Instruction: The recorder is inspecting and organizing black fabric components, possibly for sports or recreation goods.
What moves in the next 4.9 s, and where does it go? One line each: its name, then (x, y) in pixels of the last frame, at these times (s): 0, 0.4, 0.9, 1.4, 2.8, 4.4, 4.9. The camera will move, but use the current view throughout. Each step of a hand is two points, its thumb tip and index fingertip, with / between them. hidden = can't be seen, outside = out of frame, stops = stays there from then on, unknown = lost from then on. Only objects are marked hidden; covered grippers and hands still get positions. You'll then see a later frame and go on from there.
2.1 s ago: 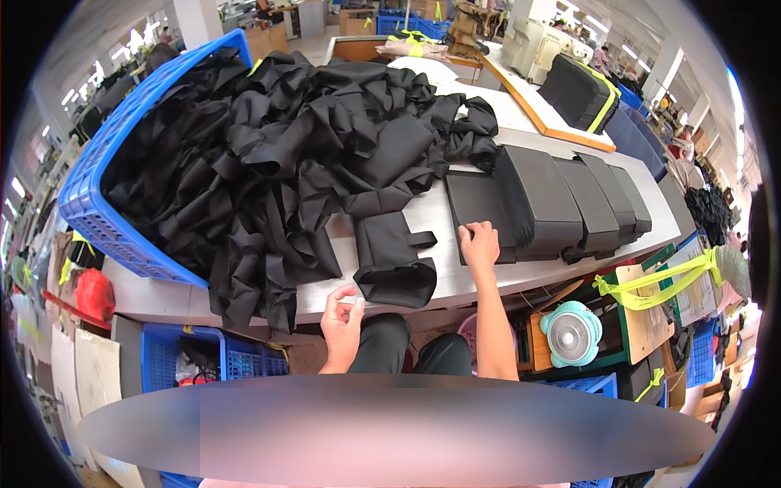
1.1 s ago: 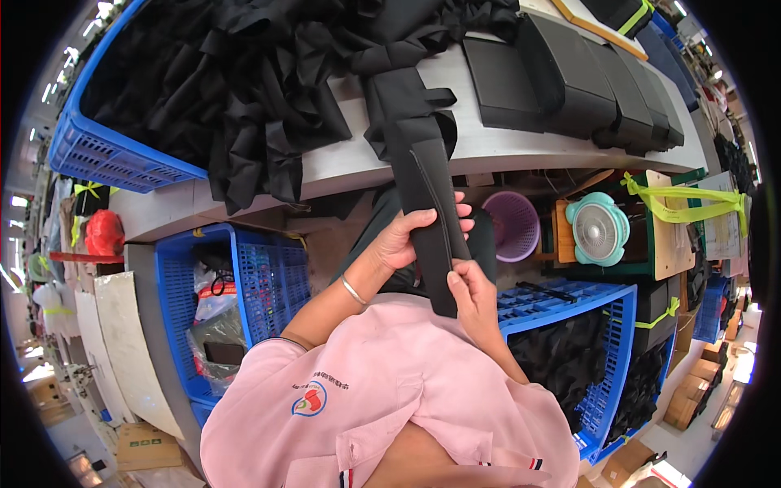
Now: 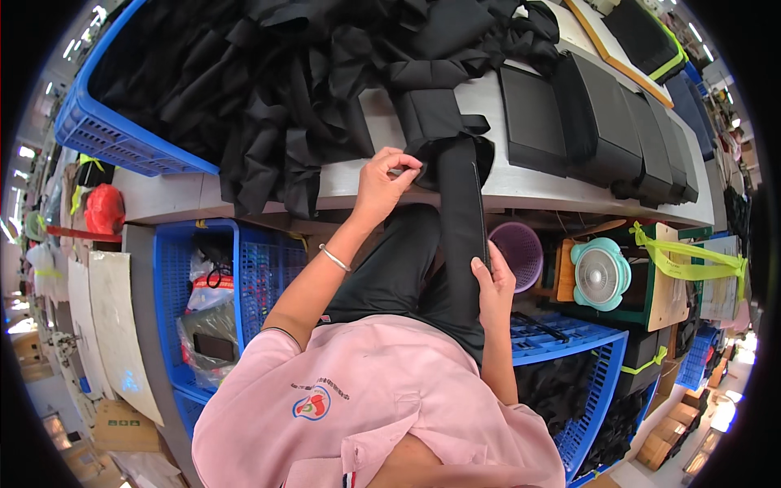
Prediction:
black fabric sleeve with loop: (433, 122) (427, 131) (484, 182) (496, 186) (464, 168) (439, 167) (452, 201)
flat black padding sheet: (464, 232) (437, 210) hidden hidden hidden hidden hidden
left hand: (409, 171)/(416, 163) (407, 184)/(429, 161) (447, 264)/(456, 215) (453, 252)/(469, 213) (413, 235)/(414, 202) (399, 200)/(402, 189) (445, 216)/(444, 175)
right hand: (475, 262)/(480, 240) (452, 270)/(458, 236) (479, 221)/(485, 204) (505, 216)/(497, 196) (459, 201)/(468, 187) (404, 231)/(414, 217) (460, 257)/(475, 245)

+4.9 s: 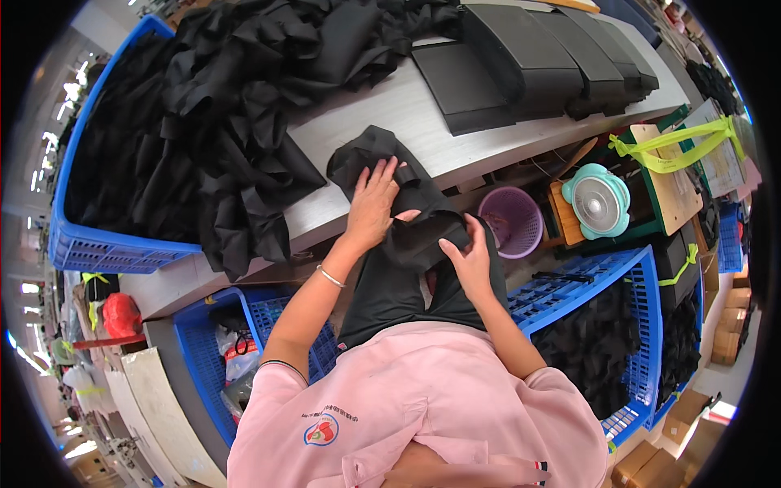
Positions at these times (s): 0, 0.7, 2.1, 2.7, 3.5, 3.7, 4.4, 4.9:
black fabric sleeve with loop: (403, 195) (435, 227) (637, 390) hidden hidden hidden hidden hidden
black fabric sleeve with loop: (342, 43) (342, 43) (342, 43) (342, 43) (328, 100) (346, 150) (375, 164) (438, 217)
left hand: (415, 211)/(398, 174) (372, 194)/(363, 182) (414, 254)/(414, 255) outside (363, 203)/(339, 167) (384, 201)/(368, 173) (410, 228)/(397, 198) (464, 300)/(474, 288)
right hand: (444, 243)/(456, 226) (488, 270)/(488, 252) (620, 406)/(616, 403) (476, 176)/(474, 160) (365, 123)/(373, 117) (387, 220)/(381, 212) (413, 225)/(417, 203) (426, 165)/(421, 146)

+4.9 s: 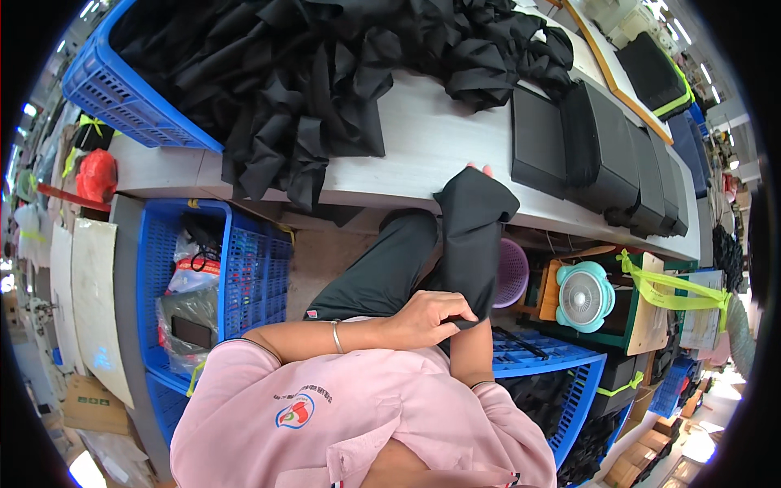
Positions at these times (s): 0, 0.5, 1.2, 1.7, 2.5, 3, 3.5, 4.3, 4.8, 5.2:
black fabric sleeve with loop: (471, 244) (493, 257) (439, 255) (418, 260) (427, 295) (378, 264) (386, 266) (391, 267) (421, 304) (386, 283)
left hand: (455, 326)/(470, 320) (464, 240)/(458, 240) (438, 185)/(435, 194) (417, 211)/(414, 214) (460, 312)/(484, 284) (410, 195)/(410, 180) (417, 207)/(415, 187) (409, 223)/(412, 196) (398, 271)/(417, 258) (384, 261)/(401, 243)
right hand: (477, 191)/(480, 172) (466, 215)/(467, 204) (456, 272)/(485, 247) (448, 264)/(442, 256) (358, 283)/(355, 286) (444, 272)/(470, 249) (447, 243)/(463, 231) (444, 275)/(437, 269) (474, 246)/(461, 253) (435, 288)/(475, 262)

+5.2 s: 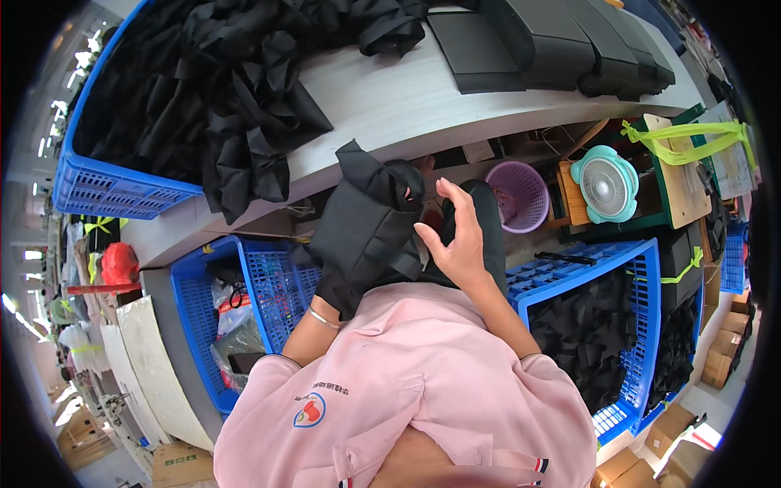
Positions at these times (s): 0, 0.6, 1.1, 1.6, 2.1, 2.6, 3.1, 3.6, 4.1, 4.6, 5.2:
black fabric sleeve with loop: (364, 232) (376, 237) (383, 235) (375, 171) (377, 123) (386, 108) (392, 93) (387, 86) (373, 91) stops
left hand: (365, 217)/(378, 196) (376, 224)/(387, 205) (375, 224)/(386, 205) (342, 186)/(350, 171) (356, 182)/(338, 174) (360, 165)/(361, 154) (374, 143)/(368, 133) (362, 127)/(350, 119) (348, 138)/(338, 128) (382, 143)/(361, 126) (367, 127)/(343, 120)
right hand: (421, 222)/(447, 180) (422, 224)/(425, 204) (427, 234)/(427, 225) (446, 152)/(458, 143) (413, 177)/(424, 160) (394, 151)/(403, 147) (397, 143)/(398, 135) (413, 125)/(421, 107) (428, 118)/(430, 96) (410, 132)/(422, 102) (408, 136)/(413, 106)

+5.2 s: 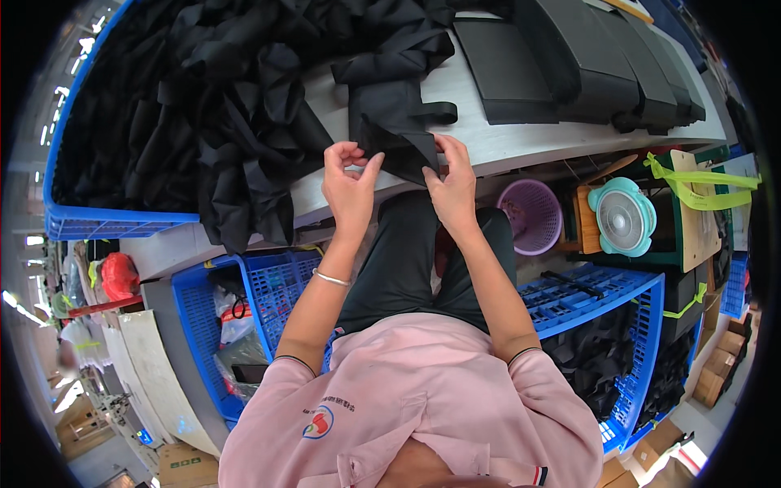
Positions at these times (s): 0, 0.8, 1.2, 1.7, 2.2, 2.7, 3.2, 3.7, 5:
black fabric sleeve with loop: (388, 116) (393, 121) (394, 122) (389, 114) (389, 114) (389, 114) (389, 114) (412, 123) (451, 168)
flat black padding sheet: (500, 68) (500, 68) (500, 68) (498, 62) (468, 208) (406, 242) (446, 230) hidden hidden
left hand: (382, 157)/(354, 146) (338, 174)/(327, 138) (393, 122)/(386, 116) (403, 173)/(391, 149) (444, 217)/(483, 219) (402, 222)/(435, 217) (391, 194)/(376, 173) (435, 212)/(455, 186) (423, 264)/(428, 229)
right hand: (427, 169)/(434, 135) (450, 152)/(455, 129) (445, 132)/(455, 115) (495, 73)/(503, 78) (464, 282)/(465, 276) (457, 300)/(463, 293) (465, 268)/(474, 232) (449, 224)/(448, 195) (474, 201)/(457, 185)

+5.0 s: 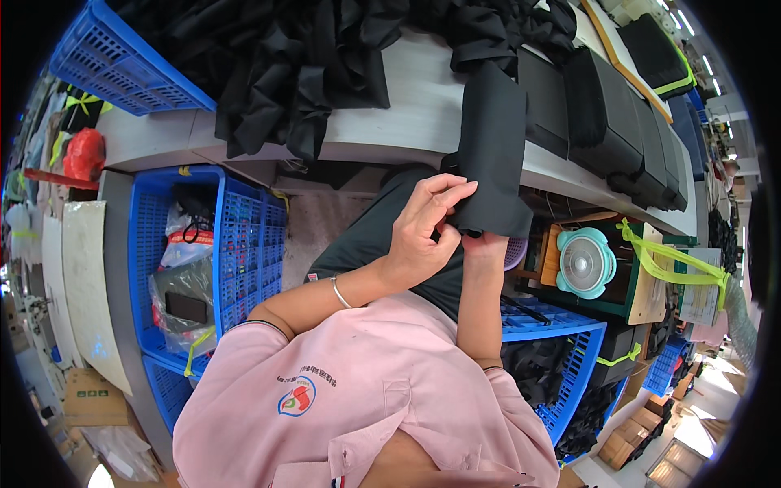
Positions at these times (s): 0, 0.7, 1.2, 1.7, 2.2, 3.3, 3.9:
black fabric sleeve with loop: (491, 152) (461, 136) (490, 137) (453, 145) (422, 183) (508, 317) hidden
left hand: (442, 223)/(472, 188) (397, 196)/(404, 170) (424, 199)/(434, 206) (401, 192)/(393, 174) (392, 169)/(402, 164) (456, 245)/(464, 234) (440, 254)/(442, 251)
right hand: (498, 188)/(484, 170) (452, 181)/(455, 164) (430, 188)/(435, 171) (408, 189)/(418, 184) (394, 253)/(397, 249) (529, 328)/(532, 323) (452, 334)/(457, 326)

